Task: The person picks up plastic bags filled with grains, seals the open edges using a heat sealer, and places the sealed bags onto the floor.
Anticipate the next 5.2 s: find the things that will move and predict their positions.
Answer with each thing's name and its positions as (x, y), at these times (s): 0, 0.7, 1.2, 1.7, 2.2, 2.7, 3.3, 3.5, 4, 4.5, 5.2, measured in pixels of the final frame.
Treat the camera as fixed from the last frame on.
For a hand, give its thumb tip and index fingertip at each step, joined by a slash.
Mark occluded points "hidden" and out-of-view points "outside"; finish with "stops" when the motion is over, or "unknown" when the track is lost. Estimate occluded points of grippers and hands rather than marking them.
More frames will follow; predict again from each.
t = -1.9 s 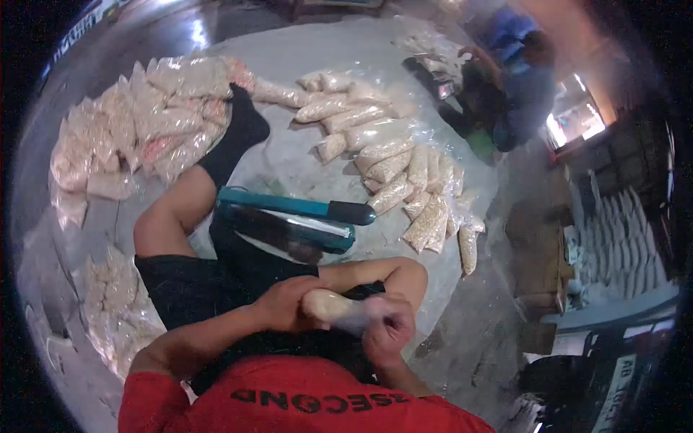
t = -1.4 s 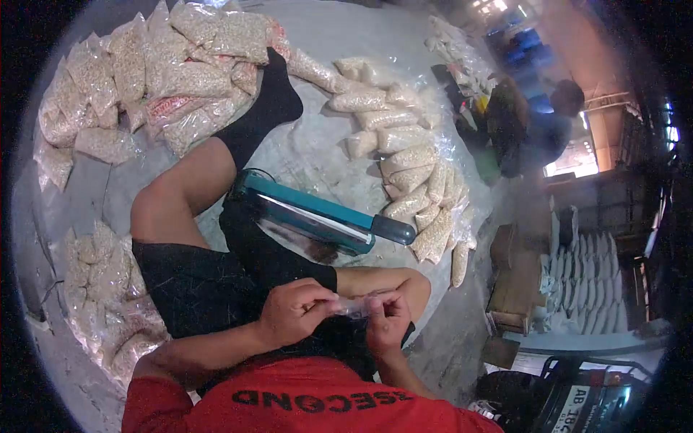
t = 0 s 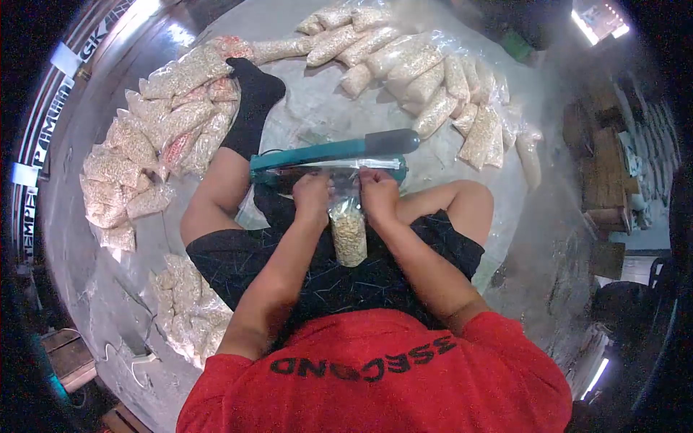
teal heat sealer: (330, 160) (330, 160) (330, 160) (318, 166) (316, 169) (315, 167) (315, 168) (314, 164) (330, 164) stops
clear bag of grains: (348, 227) (351, 223) (351, 225) (351, 224) (348, 210) (349, 212) (351, 224) (350, 225) (389, 236) (304, 282) hidden
left hand: (327, 169)/(330, 177) (330, 173)/(337, 177) (332, 172)/(337, 177) (332, 175)/(339, 184) (330, 173)/(338, 177) (332, 175)/(338, 177) (333, 173)/(337, 180) (331, 172)/(338, 177) (360, 216)/(368, 218) (265, 230)/(293, 231) (227, 184)/(222, 174)
right hand: (363, 169)/(359, 178) (366, 165)/(363, 179) (429, 130)/(430, 135) (368, 139)/(376, 143) (370, 141)/(373, 136) (370, 142)/(373, 140) (370, 142)/(381, 151) (368, 134)/(377, 129) (365, 276)/(362, 250) (321, 309)/(322, 303) (483, 97)/(483, 100)

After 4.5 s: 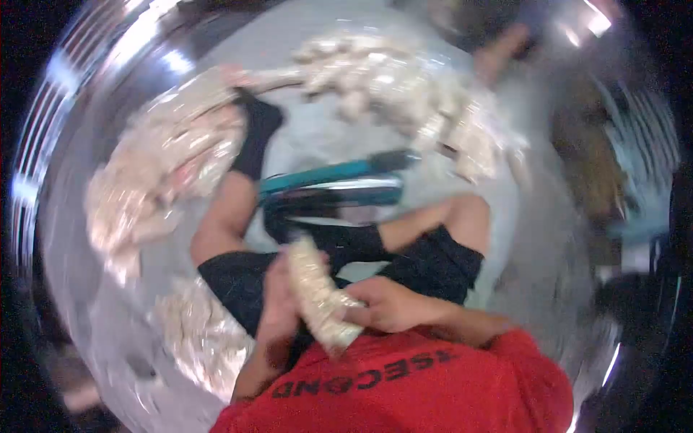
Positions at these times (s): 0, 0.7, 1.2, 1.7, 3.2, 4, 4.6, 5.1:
teal heat sealer: (334, 186) (334, 186) (334, 186) (334, 186) (334, 186) (334, 186) (322, 189) (318, 188)
clear bag of grains: hidden hidden (467, 177) (364, 275) (359, 246) (359, 242) (359, 241) (355, 224)
left hand: (278, 248)/(305, 249) (242, 204)/(237, 194) (446, 231)/(440, 194) (350, 268)/(348, 263) (341, 191)/(345, 193) (339, 195)/(347, 200) stops
right hand: (340, 315)/(339, 311) (472, 114)/(472, 117) (472, 199)/(476, 198) (379, 274)/(373, 263) (369, 187)/(366, 196) (423, 169)/(428, 168) (374, 164)/(376, 164) (373, 168)/(374, 164)

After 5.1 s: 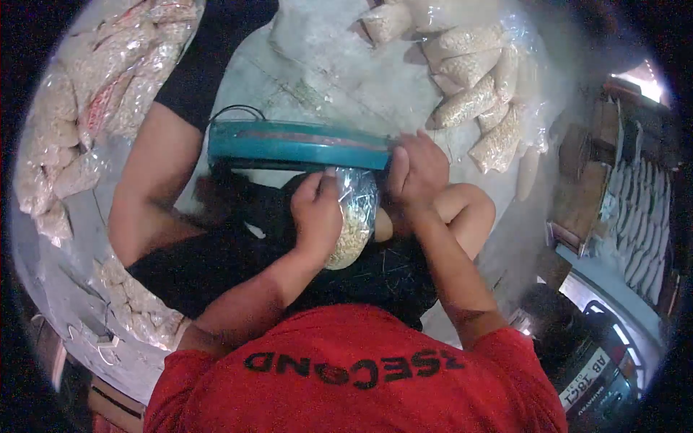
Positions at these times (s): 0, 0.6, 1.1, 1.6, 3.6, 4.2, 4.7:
teal heat sealer: (303, 148) (307, 146) (307, 156) (335, 155) stops
clear bag of grains: (495, 141) (495, 141) (495, 141) (495, 141) (497, 143) (375, 305) (374, 323)
left hand: (331, 174)/(341, 178) (332, 173)/(344, 174) (331, 171)/(343, 174) (338, 165)/(343, 167) (331, 278)/(337, 275) (377, 316)/(399, 288) (366, 348)/(369, 328)
right hand: (399, 149)/(401, 139) (399, 149)/(403, 139) (405, 159)/(407, 160) (450, 254)/(495, 244) (519, 128)/(520, 129) (434, 330)/(435, 324) (414, 331)/(410, 320)

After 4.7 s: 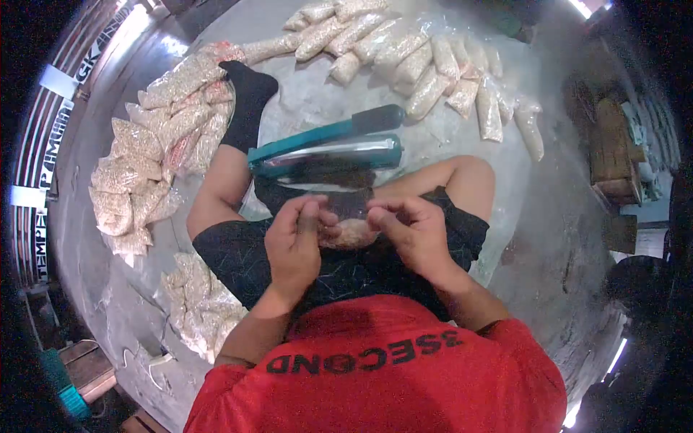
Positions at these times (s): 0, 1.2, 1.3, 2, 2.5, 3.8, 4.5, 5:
teal heat sealer: (327, 149) (327, 149) (327, 149) (305, 150) (308, 148) (311, 156) (325, 150) (325, 150)
clear bag of grains: (349, 228) (351, 209) (350, 208) (350, 207) (349, 199) (350, 210) (380, 217) (323, 247)
left hand: (312, 205)/(323, 202) (325, 162)/(332, 166) (326, 162)/(333, 166) (324, 163)/(333, 167) (325, 165)/(334, 170) (339, 169)/(343, 174) (350, 205)/(361, 212) (287, 218)/(307, 214)
right hand: (372, 212)/(370, 207) (362, 144)/(361, 157) (362, 144)/(363, 156) (358, 131)/(363, 119) (348, 153)/(361, 120) (373, 150)/(371, 127) (357, 257)/(354, 223) (336, 270)/(337, 266)

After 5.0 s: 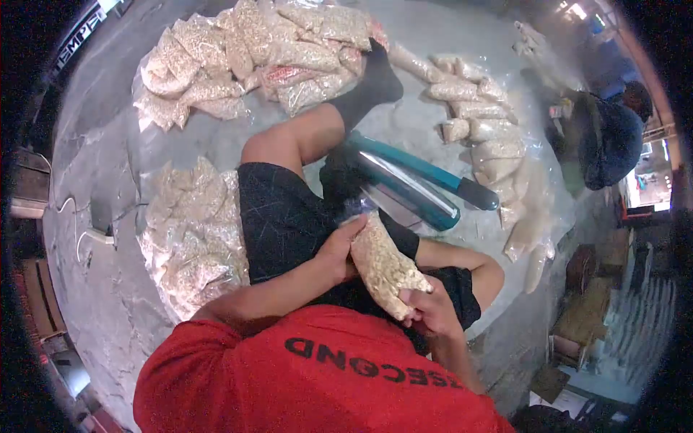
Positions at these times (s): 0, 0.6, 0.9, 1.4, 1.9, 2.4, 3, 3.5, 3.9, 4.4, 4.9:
clear bag of grains: (384, 263) (383, 247) (369, 237) (208, 73) hidden hidden hidden hidden hidden hidden hidden
clear bag of grains: hidden hidden hidden (518, 173) (500, 168) (593, 204) (425, 274) (423, 267) (434, 269) (439, 264) (434, 253)
left hand: (361, 216)/(376, 224) (380, 208)/(379, 196) (361, 197)/(361, 180) (196, 51)/(177, 50) (309, 113)/(292, 113) (438, 234)/(441, 217) (410, 254)/(410, 247) (421, 233)/(421, 231) (425, 236)/(425, 231) (427, 234)/(426, 232) (429, 210)/(427, 211)
right hand: (402, 291)/(397, 287) (413, 304)/(409, 294) (402, 299)/(397, 294) (505, 223)/(499, 230) (529, 145)/(528, 153) (580, 222)/(577, 220) (439, 267)/(436, 264) (441, 253)/(438, 249) (445, 253)/(446, 251) (452, 252)/(451, 246) (463, 226)/(454, 225)

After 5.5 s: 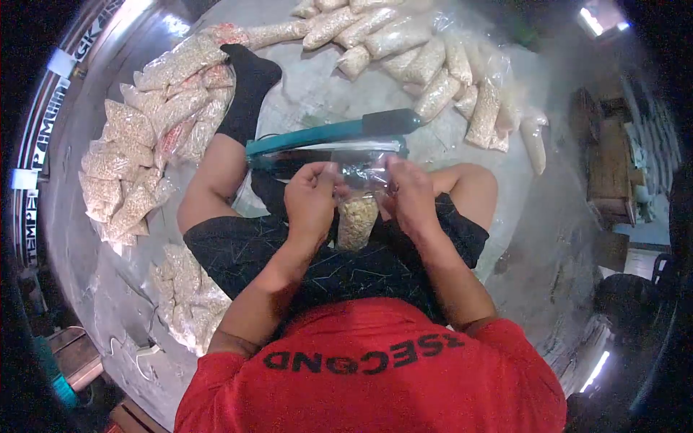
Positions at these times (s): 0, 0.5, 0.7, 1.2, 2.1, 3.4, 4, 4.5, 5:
teal heat sealer: (329, 142) (329, 142) (329, 142) (329, 142) (307, 146) (309, 140) (309, 149) (322, 147) (322, 147)
clear bag of grains: (356, 213) (354, 215) (353, 209) (354, 205) (351, 205) (349, 191) (354, 207) (354, 207) (353, 229)
left hand: (333, 165)/(335, 167) (332, 157)/(338, 163) (330, 153)/(337, 158) (329, 152)/(336, 156) (332, 155)/(339, 159) (341, 162)/(348, 167) (342, 166)/(349, 170) (344, 166)/(352, 170) (300, 200)/(319, 200)
right hand: (391, 162)/(381, 169) (373, 148)/(371, 159) (366, 146)/(370, 155) (371, 148)/(373, 155) (368, 130)/(376, 127) (370, 130)/(375, 127) (373, 128)/(379, 133) (393, 140)/(416, 116) (360, 271)/(352, 225)

